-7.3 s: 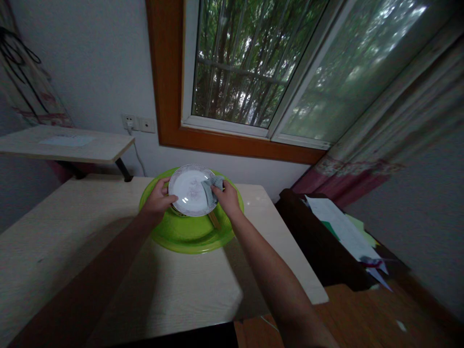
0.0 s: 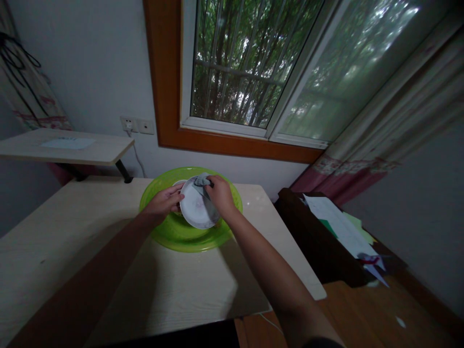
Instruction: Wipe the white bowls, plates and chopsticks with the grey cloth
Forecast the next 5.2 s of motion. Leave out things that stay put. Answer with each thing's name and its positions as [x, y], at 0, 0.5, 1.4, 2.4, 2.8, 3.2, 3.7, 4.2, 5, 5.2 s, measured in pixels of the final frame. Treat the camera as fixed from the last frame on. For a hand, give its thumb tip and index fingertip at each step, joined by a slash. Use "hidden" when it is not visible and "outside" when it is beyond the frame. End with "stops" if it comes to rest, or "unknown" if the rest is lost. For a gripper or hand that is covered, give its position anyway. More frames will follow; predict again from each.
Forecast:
white plate with floral pattern: [200, 203] [201, 208] [199, 202] [198, 204] [197, 197] [193, 192] [199, 197] [208, 190] [193, 196] [193, 195]
grey cloth: [202, 182] [204, 182] [217, 194] [193, 186] [208, 205] [217, 200] [220, 193] [227, 190] [205, 199] [201, 202]
left hand: [186, 195]/[188, 184] [188, 199]/[191, 187] [181, 193]/[185, 184] [183, 194]/[187, 185] [180, 192]/[182, 182] [177, 191]/[176, 179] [179, 198]/[180, 182] [177, 187]/[174, 182] [179, 185]/[188, 182] [178, 188]/[184, 182]
right hand: [208, 185]/[203, 181] [209, 185]/[203, 179] [220, 196]/[221, 194] [200, 189]/[193, 186] [215, 208]/[213, 209] [222, 200]/[222, 202] [214, 195]/[214, 197] [225, 188]/[223, 188] [211, 204]/[205, 195] [207, 209]/[202, 197]

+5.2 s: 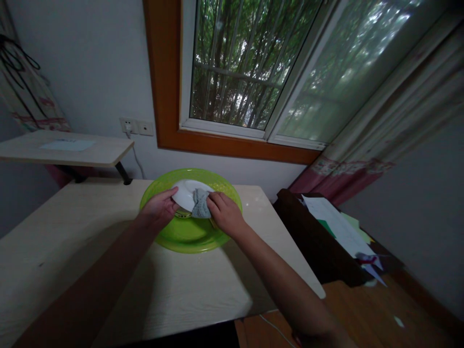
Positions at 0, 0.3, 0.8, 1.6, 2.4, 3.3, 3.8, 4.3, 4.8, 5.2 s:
white plate with floral pattern: [194, 196] [194, 197] [195, 209] [195, 212] [194, 215] [194, 207] [191, 202] [189, 199] stops
grey cloth: [202, 203] [200, 205] [211, 185] [205, 190] [200, 191] [183, 212] [193, 213] [180, 212] [211, 203] [218, 199]
left hand: [178, 190]/[185, 183] [181, 194]/[184, 188] [183, 203]/[186, 197] [187, 207]/[191, 201] [190, 210]/[193, 204] [179, 199]/[181, 194] [175, 195]/[178, 190] unknown
right hand: [208, 210]/[202, 198] [204, 216]/[197, 199] [217, 193]/[217, 176] [207, 197]/[199, 189] [208, 203]/[196, 193] [194, 225]/[183, 222] [203, 224]/[193, 222] [190, 223]/[179, 222] [218, 212]/[210, 210] [220, 203]/[214, 195]

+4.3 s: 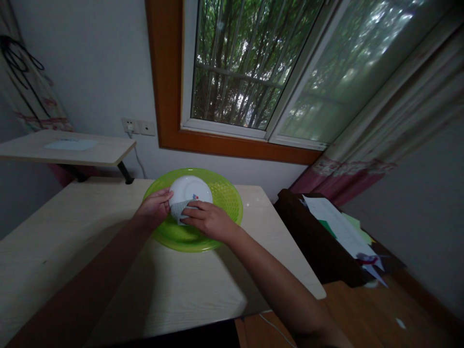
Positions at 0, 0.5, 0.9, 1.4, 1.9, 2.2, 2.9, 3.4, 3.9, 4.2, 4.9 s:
white plate with floral pattern: [190, 199] [189, 196] [191, 198] [187, 194] [194, 200] [196, 207] stops
grey cloth: [181, 211] [212, 203] [219, 199] [210, 209] [217, 192] [203, 186] [224, 195] [214, 185] [222, 193] [220, 194] [218, 188]
right hand: [191, 222]/[180, 222] [219, 212]/[210, 209] [220, 203]/[215, 195] [211, 213]/[209, 209] [220, 194]/[216, 188] [211, 194]/[200, 188] [224, 193]/[217, 190] [221, 189]/[211, 184] [225, 194]/[219, 186] [225, 196]/[215, 182] [223, 196]/[213, 184]

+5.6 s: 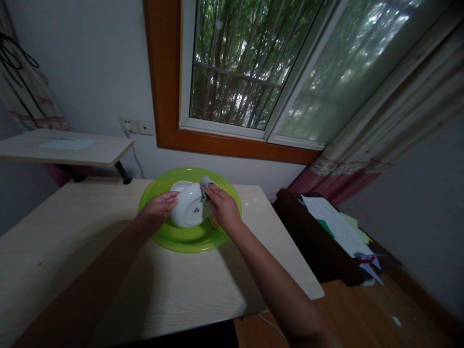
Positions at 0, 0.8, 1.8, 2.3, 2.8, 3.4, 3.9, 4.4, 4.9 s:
grey cloth: [206, 187] [211, 192] [216, 198] [215, 193] [215, 193] [195, 189] [215, 197] stops
right hand: [211, 199]/[201, 188] [214, 200]/[206, 187] [218, 200]/[211, 188] [218, 199]/[210, 185] [218, 199]/[210, 187] [201, 204]/[188, 193] [218, 201]/[210, 189] stops

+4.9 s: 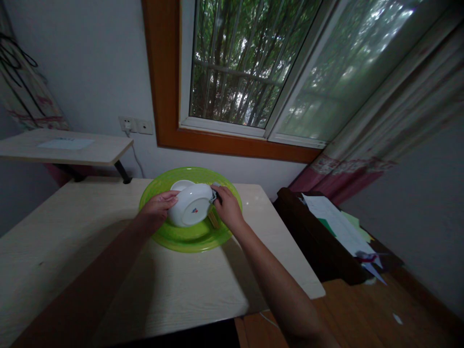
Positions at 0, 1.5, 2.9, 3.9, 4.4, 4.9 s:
white plate with floral pattern: [191, 205] [190, 207] [188, 204] [184, 199] stops
grey cloth: [215, 193] [217, 198] [192, 190] [198, 198] [173, 210] [206, 203]
left hand: [180, 199]/[184, 195] [180, 199]/[183, 195] [175, 194]/[179, 190] [170, 191]/[173, 185] stops
right hand: [217, 200]/[210, 187] [219, 201]/[211, 191] [197, 207]/[185, 200] [201, 204]/[194, 199] [178, 221]/[169, 216] [212, 208]/[205, 210]

